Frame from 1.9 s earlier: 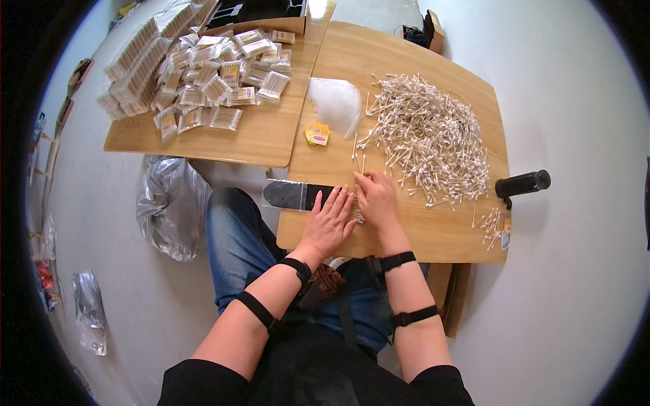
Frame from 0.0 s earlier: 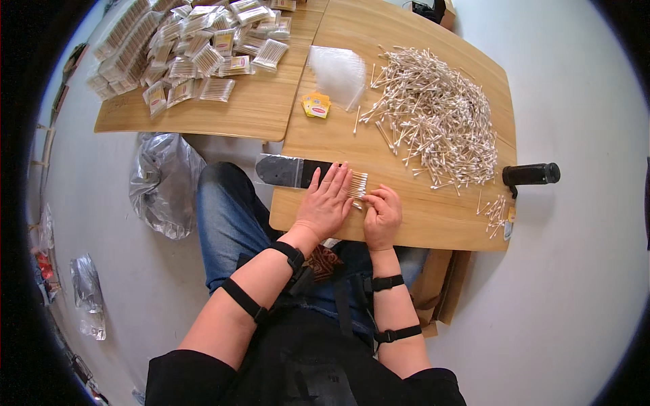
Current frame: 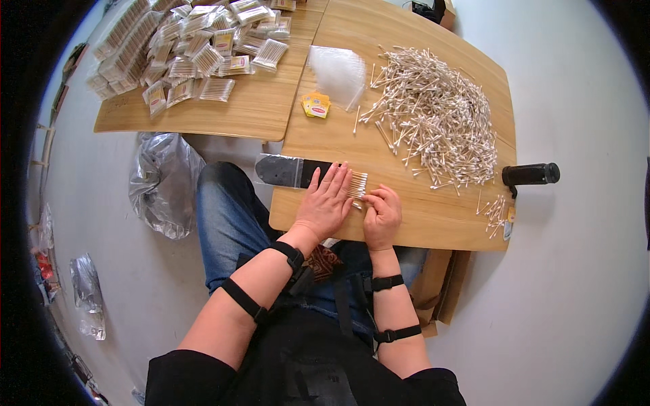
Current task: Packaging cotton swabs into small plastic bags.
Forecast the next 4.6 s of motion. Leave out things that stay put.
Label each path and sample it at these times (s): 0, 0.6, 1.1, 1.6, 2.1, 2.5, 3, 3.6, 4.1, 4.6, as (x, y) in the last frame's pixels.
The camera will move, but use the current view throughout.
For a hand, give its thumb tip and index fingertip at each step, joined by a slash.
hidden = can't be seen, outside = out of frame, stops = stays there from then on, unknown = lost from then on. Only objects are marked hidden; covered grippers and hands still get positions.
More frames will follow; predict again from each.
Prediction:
right hand: (372, 204)/(366, 201) (371, 203)/(366, 197) (368, 200)/(364, 194) (370, 201)/(366, 190) (369, 199)/(366, 185) (370, 195)/(367, 184) (380, 181)/(377, 167) (369, 177)/(364, 165) (364, 174)/(365, 166) (373, 189)/(380, 173)

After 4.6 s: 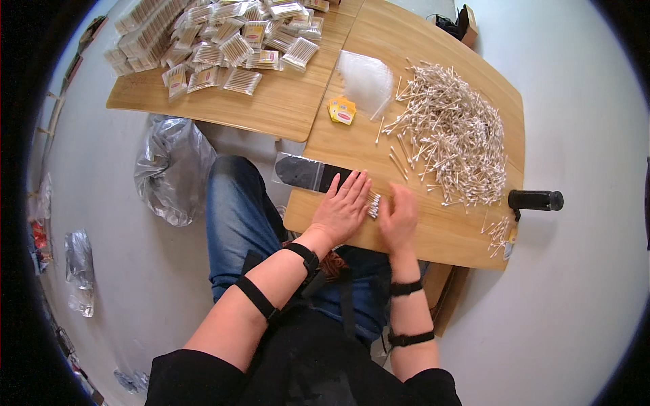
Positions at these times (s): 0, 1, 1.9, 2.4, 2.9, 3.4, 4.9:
bunch of cotton swabs: (366, 202) (359, 192) (320, 169) (313, 173) (316, 173) (313, 171) (309, 172)
clear plastic bag: (299, 172) (302, 168) (301, 167) (286, 164) (292, 165) (295, 165) (304, 171)
left hand: (367, 208)/(368, 180) (319, 182)/(312, 174) (320, 178)/(314, 175) (295, 152)/(286, 150) (298, 154)/(294, 156) (304, 157)/(292, 150) (368, 198)/(371, 178)
right hand: (388, 199)/(397, 185) (363, 204)/(376, 179) (324, 185)/(333, 158) (319, 194)/(347, 164) (311, 190)/(341, 161) (305, 188)/(329, 158) (384, 187)/(388, 186)

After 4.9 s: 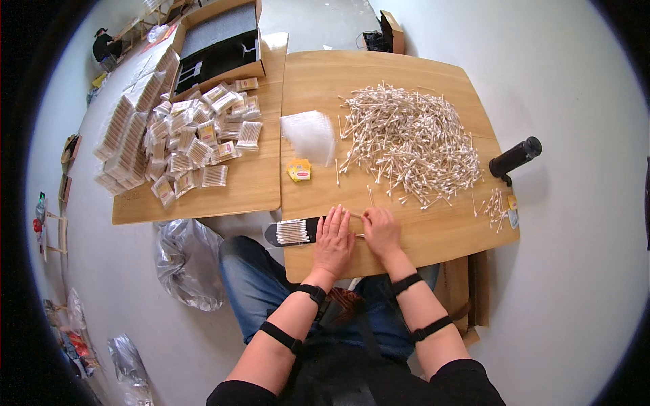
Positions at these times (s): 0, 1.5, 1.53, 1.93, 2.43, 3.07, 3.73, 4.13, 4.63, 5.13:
right hand: (364, 218)/(367, 215) (368, 198)/(372, 193) (371, 204)/(374, 199) (379, 216)/(383, 210) (381, 220)/(384, 216) (380, 213)/(376, 209) (377, 198)/(378, 188) (379, 211)/(380, 207) (362, 208)/(364, 204) (352, 218)/(356, 214)

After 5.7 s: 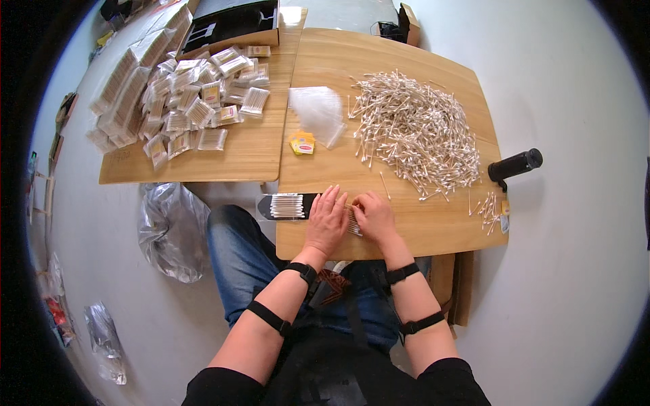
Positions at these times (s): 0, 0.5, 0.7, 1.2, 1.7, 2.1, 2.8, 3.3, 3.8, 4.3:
bunch of cotton swabs: (351, 220) (353, 221) (354, 221) (353, 217) (350, 214) (348, 213) (337, 212) (309, 205) (304, 205) (297, 205)
left hand: (347, 210)/(345, 201) (347, 211)/(345, 206) (347, 211)/(345, 205) (349, 217)/(346, 196) (348, 227)/(343, 199) (348, 231)/(342, 201) (277, 189)/(271, 188) (277, 191)/(274, 192) (269, 189)/(268, 190) (270, 185)/(269, 201)
right hand: (360, 203)/(364, 198) (382, 191)/(388, 185) (382, 190)/(386, 183) (362, 228)/(378, 205) (349, 227)/(358, 198) (346, 226)/(353, 200) (342, 223)/(349, 198) (319, 215)/(322, 189) (315, 216)/(322, 186) (299, 224)/(315, 188)

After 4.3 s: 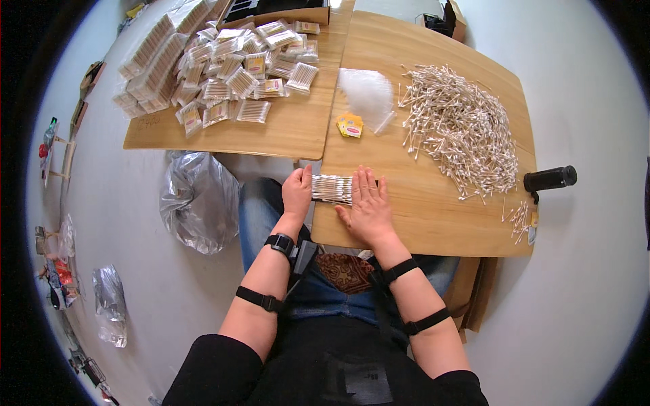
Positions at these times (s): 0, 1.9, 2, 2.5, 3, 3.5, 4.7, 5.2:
yellow label card: (351, 129) (374, 125) (376, 131) (355, 189) (347, 190) (347, 190) (340, 193) (337, 192)
left hand: (310, 165)/(307, 181) (353, 203)/(343, 171) unknown
right hand: (337, 208)/(357, 173) (372, 128)/(381, 132) (377, 130)/(382, 133) (362, 184)/(365, 179) (357, 184)/(361, 179) (357, 183)/(359, 180) (346, 189)/(355, 182) (342, 187)/(354, 183)

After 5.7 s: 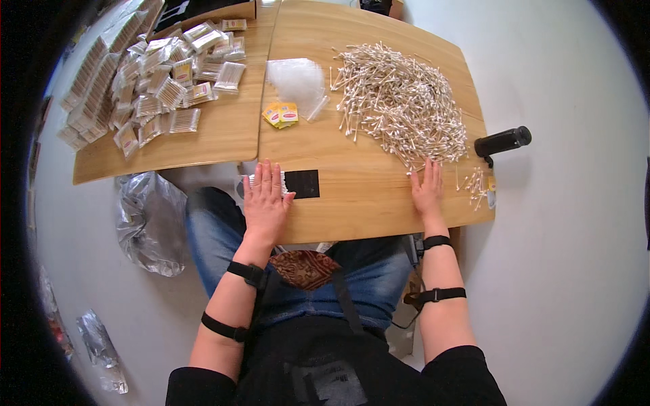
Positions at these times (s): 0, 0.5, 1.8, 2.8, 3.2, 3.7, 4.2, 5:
small bunch of cotton swabs: (425, 166) (357, 174) (339, 187) (340, 199) stops
left hand: (292, 191)/(278, 163) (332, 205)/(329, 176) (327, 199)/(326, 194) (334, 203)/(332, 195) (335, 203)/(331, 194) (334, 202)/(332, 190) (337, 204)/(335, 194) (332, 200)/(330, 188)
right hand: (413, 173)/(429, 158) (350, 191)/(363, 167) (347, 183)/(350, 182) (355, 196)/(358, 193) (353, 189)/(357, 184) (347, 186)/(351, 182) (358, 165)/(363, 161) (340, 172)/(345, 171)

